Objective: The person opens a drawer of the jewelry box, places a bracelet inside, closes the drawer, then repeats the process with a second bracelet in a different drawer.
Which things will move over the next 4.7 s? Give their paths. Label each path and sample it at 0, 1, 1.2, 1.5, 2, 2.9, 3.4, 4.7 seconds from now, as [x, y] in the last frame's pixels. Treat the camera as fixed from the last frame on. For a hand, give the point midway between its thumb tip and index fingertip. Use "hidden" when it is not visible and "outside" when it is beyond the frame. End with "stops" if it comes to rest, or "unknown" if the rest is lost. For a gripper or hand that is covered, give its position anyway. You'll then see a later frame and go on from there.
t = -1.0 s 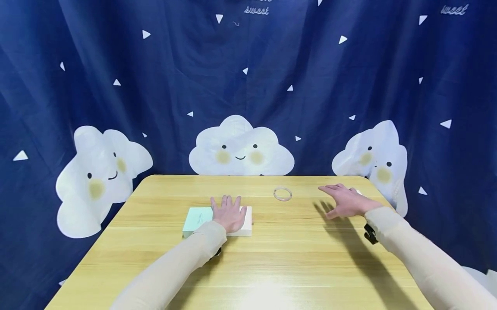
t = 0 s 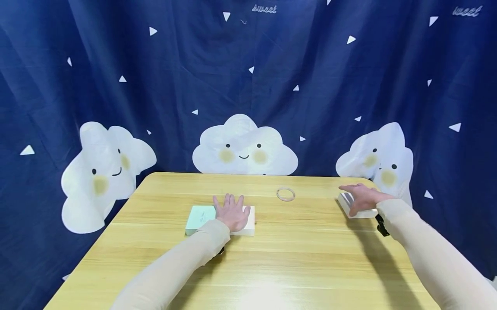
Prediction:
white jewelry box with sliding drawer: [356, 205] [357, 204] [357, 204] [356, 204] [354, 204] [339, 205] [329, 208] [309, 214]
right hand: [345, 202] [353, 205] [353, 205] [353, 205] [350, 203] [331, 206] [322, 209] [301, 216]

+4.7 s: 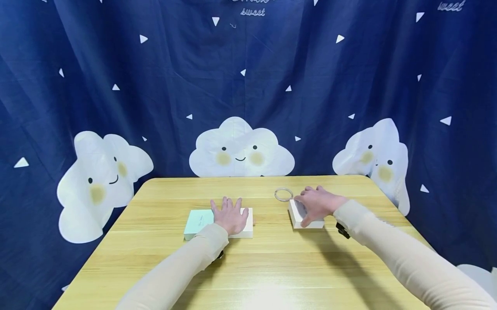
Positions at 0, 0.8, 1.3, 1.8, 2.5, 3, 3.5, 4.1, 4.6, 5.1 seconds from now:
left hand: [242, 204] [243, 204] [243, 203] [243, 204] [245, 204] [268, 201] [290, 200] unknown
right hand: [298, 216] [292, 219] [290, 219] [290, 221] [299, 216] [306, 214] [312, 213] [317, 214] stops

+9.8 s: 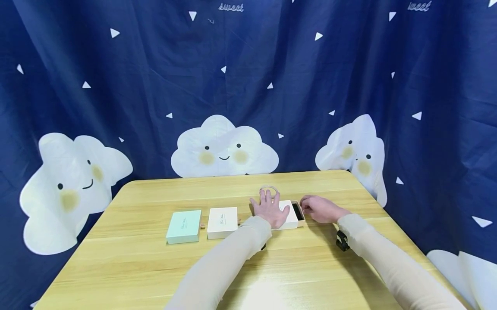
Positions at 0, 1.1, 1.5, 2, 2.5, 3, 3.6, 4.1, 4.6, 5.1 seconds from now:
pale pink bangle bracelet: [269, 192] [269, 192] [269, 192] [269, 192] [269, 192] [269, 192] [269, 192] [273, 191] [278, 191] [279, 191]
right hand: [303, 213] [313, 212] [316, 212] [308, 203] [293, 191] [284, 189] [280, 193] [284, 196] [284, 196] [277, 192]

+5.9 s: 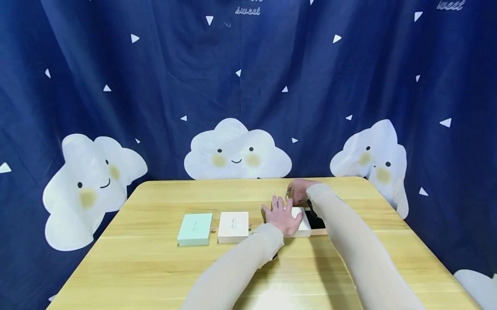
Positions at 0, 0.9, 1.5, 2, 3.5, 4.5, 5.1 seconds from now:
pale pink bangle bracelet: [294, 197] [296, 194] [302, 192] [310, 199] [315, 217] stops
right hand: [290, 200] [295, 196] [300, 195] [309, 202] [314, 219] stops

